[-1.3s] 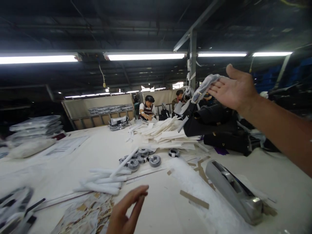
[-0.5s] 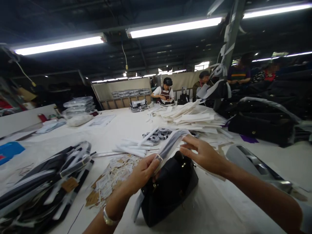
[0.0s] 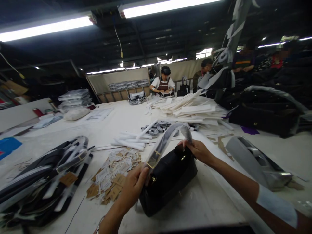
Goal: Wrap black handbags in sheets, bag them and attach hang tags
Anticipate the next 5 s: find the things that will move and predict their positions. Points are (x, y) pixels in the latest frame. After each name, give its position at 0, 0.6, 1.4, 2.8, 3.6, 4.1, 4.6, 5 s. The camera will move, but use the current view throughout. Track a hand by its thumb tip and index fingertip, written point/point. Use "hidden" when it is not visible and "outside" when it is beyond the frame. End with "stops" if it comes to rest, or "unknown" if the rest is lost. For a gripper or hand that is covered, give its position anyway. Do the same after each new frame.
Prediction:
black handbag with gold clasp: (168, 179) (177, 195) (173, 191) (176, 195) (179, 198) (178, 198) (180, 197) (182, 194)
left hand: (146, 166)/(146, 181) (149, 160)/(148, 158) (168, 155)/(167, 152) (172, 185)/(174, 173) (174, 187)/(175, 190) (169, 182)/(171, 185) (174, 185)/(177, 182) (173, 187)/(174, 190)
right hand: (185, 140)/(182, 148) (194, 155)/(192, 153) (181, 174)/(174, 162) (176, 175)/(169, 170) (175, 180)/(169, 175) (175, 183)/(169, 172) (174, 182)/(170, 176) (175, 182)/(168, 181)

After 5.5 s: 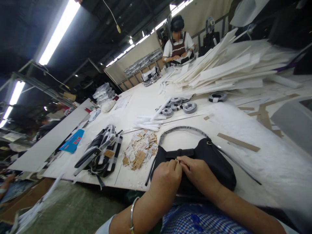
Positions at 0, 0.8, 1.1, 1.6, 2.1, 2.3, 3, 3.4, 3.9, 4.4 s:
left hand: (174, 169)/(178, 171) (176, 167)/(177, 169) (177, 166)/(176, 169) (178, 166)/(176, 168) (177, 169)/(177, 170) (176, 170)/(178, 172) (185, 180)/(180, 170) (180, 172)/(180, 172) (169, 163)/(171, 166) (173, 168)/(179, 164)
right hand: (181, 162)/(176, 162) (182, 162)/(176, 161) (182, 163)/(177, 163) (183, 165)/(176, 161) (181, 171)/(177, 161) (180, 171)/(177, 161) (179, 170)/(179, 163) (179, 168)/(180, 162) (180, 169)/(179, 160) (182, 164)/(179, 157)

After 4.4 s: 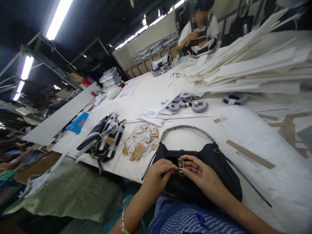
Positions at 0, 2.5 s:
black handbag with gold clasp: (193, 177) (189, 168)
left hand: (173, 169)/(180, 168) (149, 205)/(151, 181)
right hand: (182, 168)/(180, 159) (192, 188)/(186, 164)

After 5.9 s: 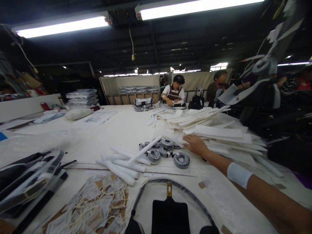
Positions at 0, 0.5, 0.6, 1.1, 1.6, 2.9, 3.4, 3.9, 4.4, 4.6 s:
white translucent wrapping sheet: hidden (180, 128) (178, 132) (183, 231) (134, 233) outside outside outside outside outside
right hand: (185, 144)/(184, 141) (182, 133)/(179, 132) (186, 128)/(184, 127) outside outside/(155, 232) outside outside outside outside outside

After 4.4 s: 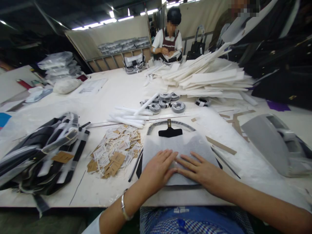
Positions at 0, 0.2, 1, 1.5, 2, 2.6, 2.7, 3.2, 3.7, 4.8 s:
white translucent wrapping sheet: (175, 158) (176, 159) (175, 160) (176, 160) (176, 163) (174, 150) (174, 150) (174, 155) (174, 156) (181, 164)
left hand: (178, 172)/(179, 157) (175, 172)/(175, 155) (175, 174)/(175, 159) (176, 175)/(176, 161) (173, 183)/(175, 161) (165, 150)/(164, 144) (166, 149)/(163, 142) (166, 146)/(164, 143) (168, 148)/(170, 148) (176, 180)/(177, 157)
right hand: (195, 174)/(175, 169) (197, 171)/(177, 162) (198, 171)/(176, 165) (197, 172)/(178, 167) (200, 174)/(180, 165) (192, 150)/(183, 146) (189, 146)/(183, 142) (184, 141)/(180, 140) (185, 149)/(179, 147) (172, 135)/(168, 134)

